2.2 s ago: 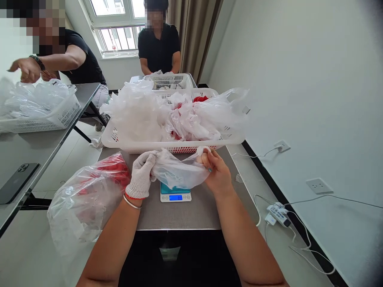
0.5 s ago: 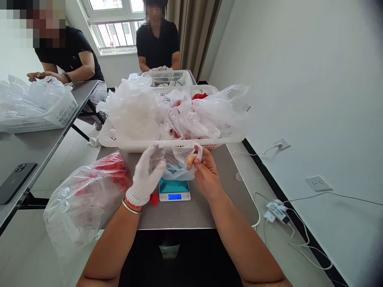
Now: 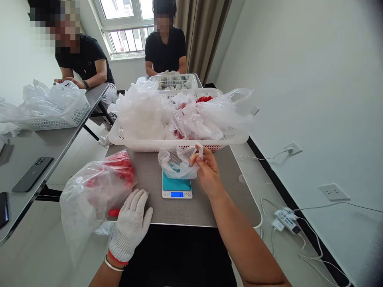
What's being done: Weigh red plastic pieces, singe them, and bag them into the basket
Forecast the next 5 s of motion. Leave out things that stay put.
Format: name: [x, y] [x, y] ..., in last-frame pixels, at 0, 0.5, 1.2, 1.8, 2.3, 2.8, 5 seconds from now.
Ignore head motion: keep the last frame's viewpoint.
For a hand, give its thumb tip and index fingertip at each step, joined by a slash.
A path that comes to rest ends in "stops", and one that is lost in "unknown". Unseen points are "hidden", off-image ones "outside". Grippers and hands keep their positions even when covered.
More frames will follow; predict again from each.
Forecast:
small white plastic bag: [178, 163] [176, 164] [174, 170] [192, 161] [181, 173] [188, 197] hidden
red plastic piece: [114, 213] [114, 213] [167, 195] hidden hidden hidden hidden
right hand: [197, 156]/[195, 146] [193, 157]/[191, 148] [194, 161]/[192, 162] [223, 150]/[223, 153] [195, 162]/[193, 149] [190, 185]/[193, 181] [118, 171]/[108, 168]

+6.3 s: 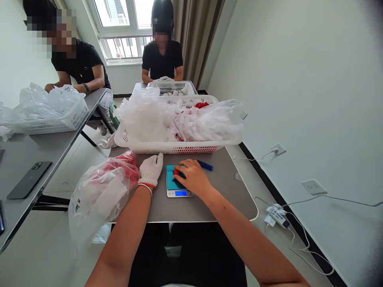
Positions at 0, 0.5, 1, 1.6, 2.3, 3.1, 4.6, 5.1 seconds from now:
red plastic piece: [177, 171] [179, 172] [179, 172] [180, 165] [170, 157] [180, 164] [175, 162] [174, 159]
blue lighter: [205, 165] [200, 160] [204, 162] [211, 165] [196, 154] [190, 164] [194, 163] [189, 171]
left hand: [161, 154]/[159, 163] [160, 154]/[160, 164] [161, 154]/[157, 165] [178, 170]/[177, 162] [169, 159]/[168, 154] [178, 167]/[178, 161] [175, 165]/[173, 160] [172, 164]/[171, 158]
right hand: [175, 175]/[173, 170] [192, 154]/[190, 157] [185, 166]/[183, 164] [181, 166]/[178, 162] [197, 156]/[193, 152] [191, 157]/[194, 172] [187, 160]/[192, 169] [179, 169]/[175, 162]

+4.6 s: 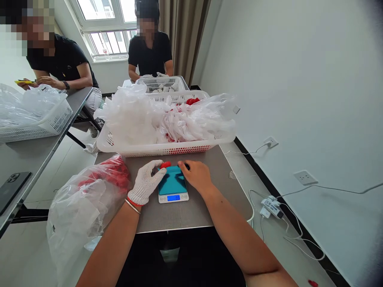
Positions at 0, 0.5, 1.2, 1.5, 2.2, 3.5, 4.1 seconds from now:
blue lighter: [185, 166] [178, 176] [180, 171] [182, 161] [180, 167] [185, 171] [188, 157]
right hand: [178, 162]/[184, 171] [169, 174]/[164, 166] [171, 171]/[166, 165] [182, 160]/[176, 163] [181, 162]/[184, 176] [174, 169]/[180, 174] [187, 160]/[186, 157]

